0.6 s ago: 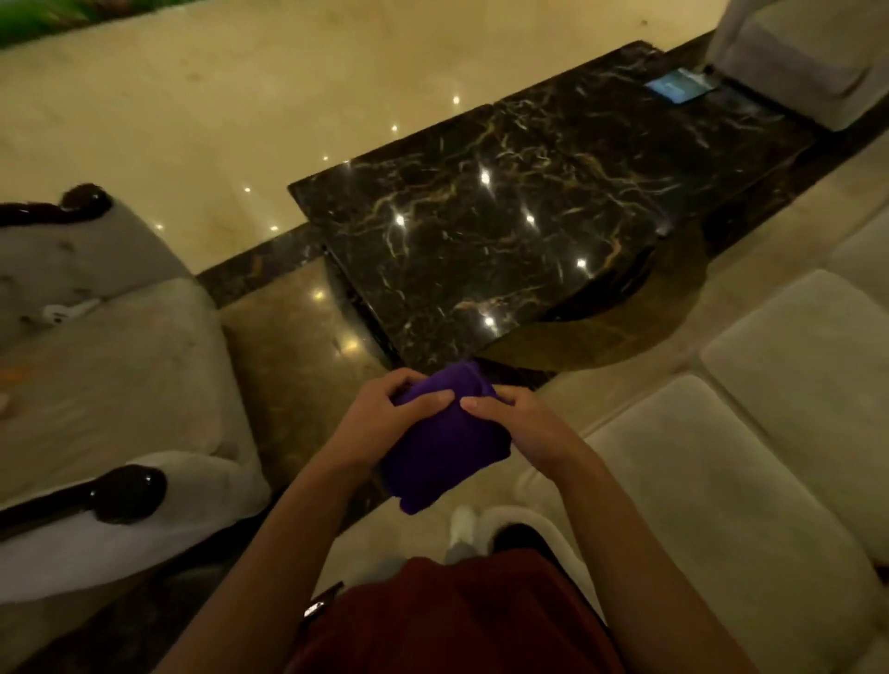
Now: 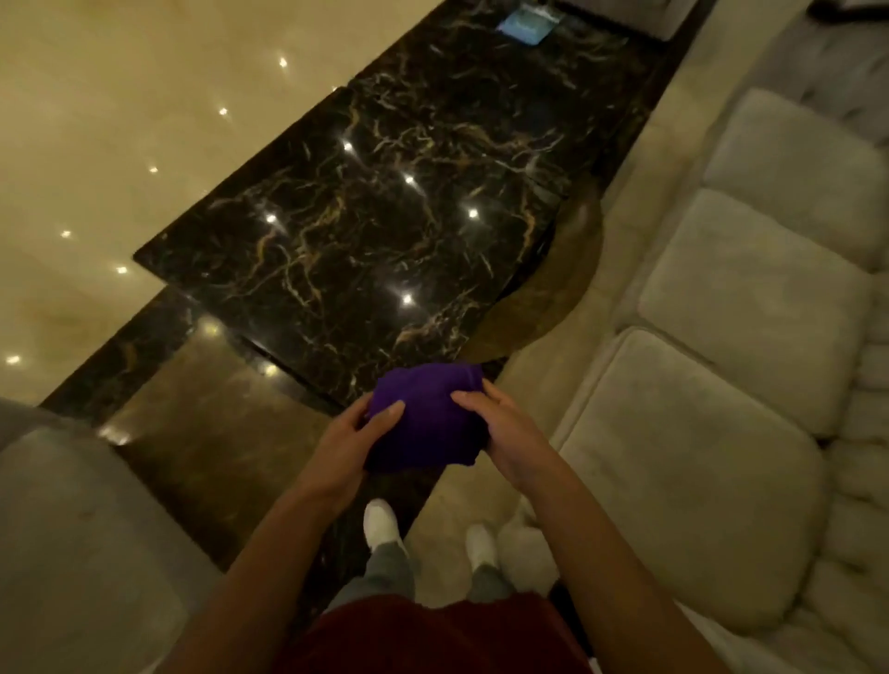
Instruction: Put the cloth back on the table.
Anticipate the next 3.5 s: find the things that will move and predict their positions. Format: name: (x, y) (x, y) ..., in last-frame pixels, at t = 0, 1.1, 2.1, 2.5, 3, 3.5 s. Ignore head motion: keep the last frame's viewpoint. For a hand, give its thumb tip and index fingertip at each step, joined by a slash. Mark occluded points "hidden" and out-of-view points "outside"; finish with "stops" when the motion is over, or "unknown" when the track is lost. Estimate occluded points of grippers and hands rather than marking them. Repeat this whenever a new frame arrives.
folded purple cloth: (426, 416) (524, 198) (583, 103) (552, 156) (535, 180) (538, 186)
left hand: (406, 406)/(403, 388) (517, 177)/(504, 186) (573, 93)/(570, 93) (542, 160)/(534, 164) (525, 185)/(517, 190) (527, 191)/(519, 199)
right hand: (441, 401)/(439, 378) (528, 184)/(530, 174) (591, 99)/(589, 94) (553, 141)/(548, 143) (537, 170)/(534, 169) (537, 176)/(535, 173)

